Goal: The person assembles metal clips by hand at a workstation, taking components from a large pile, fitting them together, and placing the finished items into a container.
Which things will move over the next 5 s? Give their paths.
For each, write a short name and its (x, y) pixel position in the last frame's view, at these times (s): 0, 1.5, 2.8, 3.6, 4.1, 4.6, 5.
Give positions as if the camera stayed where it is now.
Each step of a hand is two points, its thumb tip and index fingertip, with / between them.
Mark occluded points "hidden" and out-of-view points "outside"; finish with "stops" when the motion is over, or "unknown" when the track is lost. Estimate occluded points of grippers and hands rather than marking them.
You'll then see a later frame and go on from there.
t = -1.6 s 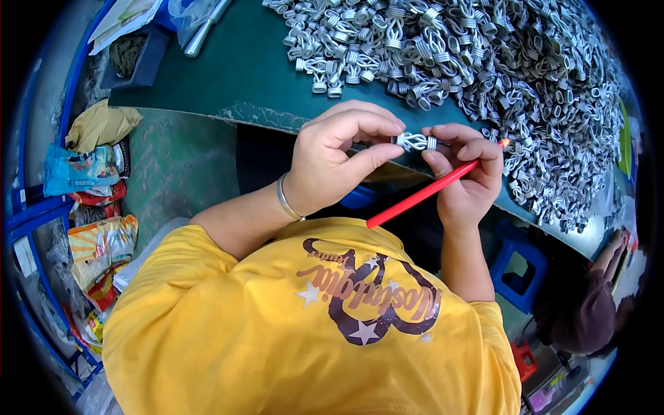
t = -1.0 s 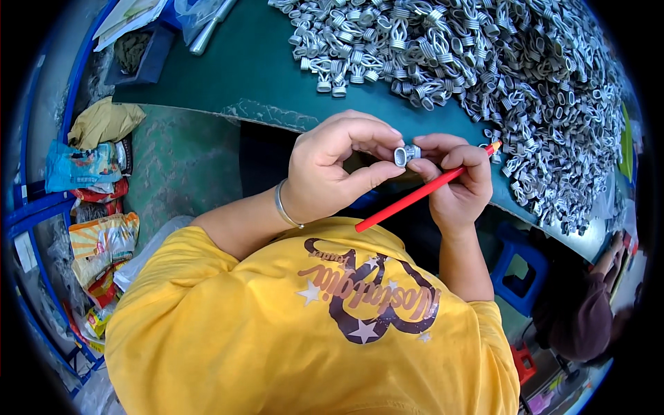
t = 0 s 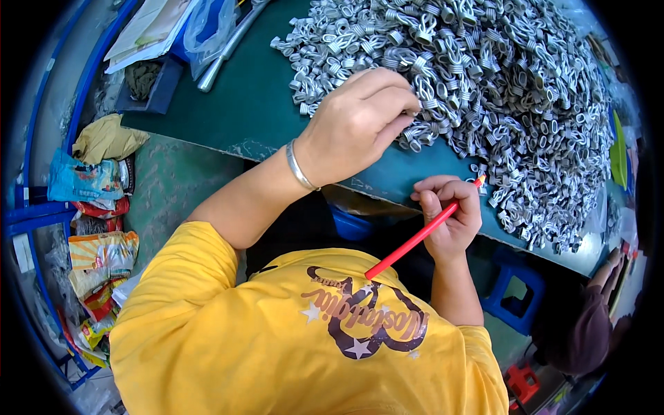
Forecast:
red pencil: (425, 229) (441, 244) (419, 226) (422, 240) (439, 233) (420, 231) (412, 228)
silver metal clip: hidden hidden (389, 176) (397, 196) hidden hidden hidden
silver metal clip: hidden hidden (319, 139) (319, 139) (344, 158) (370, 179) (383, 178)
left hand: (405, 116)/(416, 102) (360, 227)/(367, 214) (361, 166)/(372, 156) (371, 198)/(378, 181) (324, 160)/(333, 147) (353, 185)/(351, 151) (363, 188)/(364, 167)
right hand: (417, 192)/(438, 195) (439, 203)/(463, 201) (414, 177)/(432, 180) (399, 218)/(450, 207) (440, 181)/(455, 187) (411, 183)/(431, 182) (399, 191)/(422, 190)

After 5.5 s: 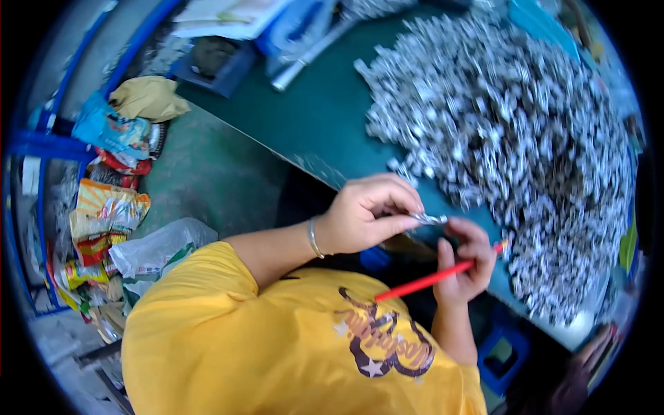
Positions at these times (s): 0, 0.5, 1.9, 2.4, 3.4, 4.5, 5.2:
red pencil: (442, 274) (441, 270) (440, 268) (447, 267) (451, 284) (446, 272) (473, 301)
silver metal clip: (430, 219) (302, 22) hidden hidden hidden hidden hidden
silver metal clip: hidden hidden (427, 217) (437, 228) hidden hidden hidden
silver metal clip: (402, 169) (402, 169) (402, 169) (402, 169) hidden (435, 231) (396, 269)
left hand: (411, 221)/(414, 208) (298, 18)/(299, 10) (412, 222)/(422, 201) (416, 236)/(424, 214) (398, 181)/(406, 176) (422, 237)/(428, 218) (385, 264)/(395, 257)
right hand: (438, 240)/(461, 249) (442, 237)/(458, 248) (439, 235)/(459, 238) (439, 243)/(475, 243) (452, 245)/(467, 245) (443, 241)/(466, 247) (481, 259)/(491, 259)

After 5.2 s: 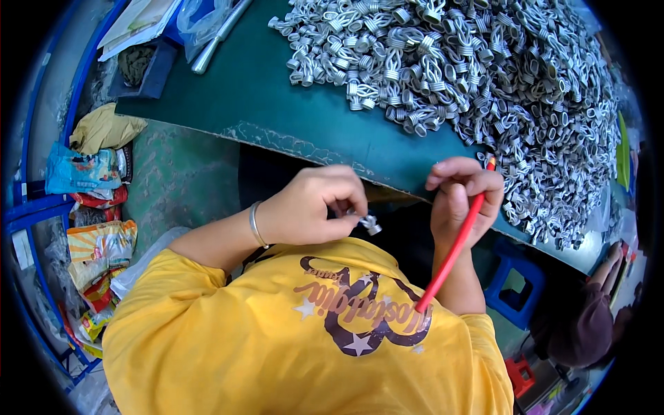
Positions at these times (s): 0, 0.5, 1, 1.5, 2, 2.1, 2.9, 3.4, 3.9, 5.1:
red pencil: (460, 239) (466, 230) (435, 228) (424, 174) (436, 183) (438, 184) (456, 191) (486, 206) (483, 206) (467, 210)
silver metal clip: hidden hidden (369, 129) (370, 134) (329, 124) (344, 139) (369, 134) (374, 130) stops
left hand: (353, 218)/(360, 208) (363, 125)/(374, 100) (366, 141)/(369, 125) (366, 145)/(374, 129) (326, 137)/(324, 124) (350, 145)/(348, 131) (368, 153)/(372, 131) (364, 151)/(370, 131) unknown
right hand: (456, 188)/(469, 187) (463, 180)/(482, 182) (422, 179)/(446, 180) (418, 157)/(419, 144) (427, 156)/(443, 156) (431, 154)/(448, 156) (454, 160)/(471, 167) (490, 175)/(500, 189) (489, 179)/(498, 191) (474, 186)/(482, 191)

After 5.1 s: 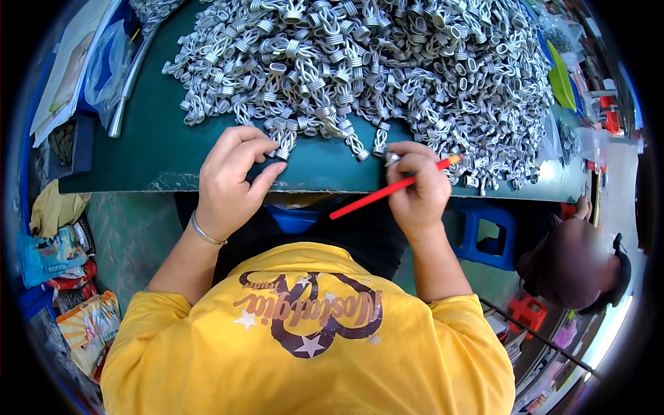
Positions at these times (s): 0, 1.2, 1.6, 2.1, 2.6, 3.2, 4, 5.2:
red pencil: (395, 187) (388, 176) (409, 225) (386, 237) (370, 245) (372, 178) (376, 240) (352, 157)
silver metal clip: (381, 140) (380, 139) (359, 166) (334, 200) (336, 204) hidden hidden hidden
silver metal clip: (355, 145) (355, 145) (355, 145) (355, 145) (355, 145) (355, 144) (336, 206) hidden
small metal ring: (392, 159) (389, 129) stops
left hand: (275, 164)/(271, 144) (277, 161)/(272, 145) (301, 188)/(287, 159) (313, 207)/(313, 186) (313, 212)/(315, 191) (296, 214)/(294, 197) (318, 212)/(319, 189) (300, 220)/(304, 204)
right hand: (397, 162)/(404, 164) (381, 152)/(389, 154) (389, 159)/(407, 163) (358, 195)/(377, 192) (344, 221)/(393, 208) (369, 156)/(383, 159) (361, 201)/(386, 200) (344, 138)/(365, 138)

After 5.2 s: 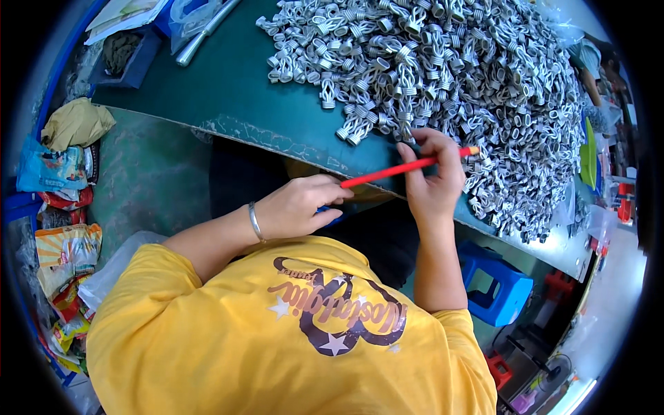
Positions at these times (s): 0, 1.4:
red pencil: (409, 166) (424, 247)
silver metal clip: (407, 131) (368, 215)
left hand: (338, 210)/(347, 196) (348, 211)/(361, 193)
right hand: (406, 147)/(426, 153) (419, 207)/(442, 209)

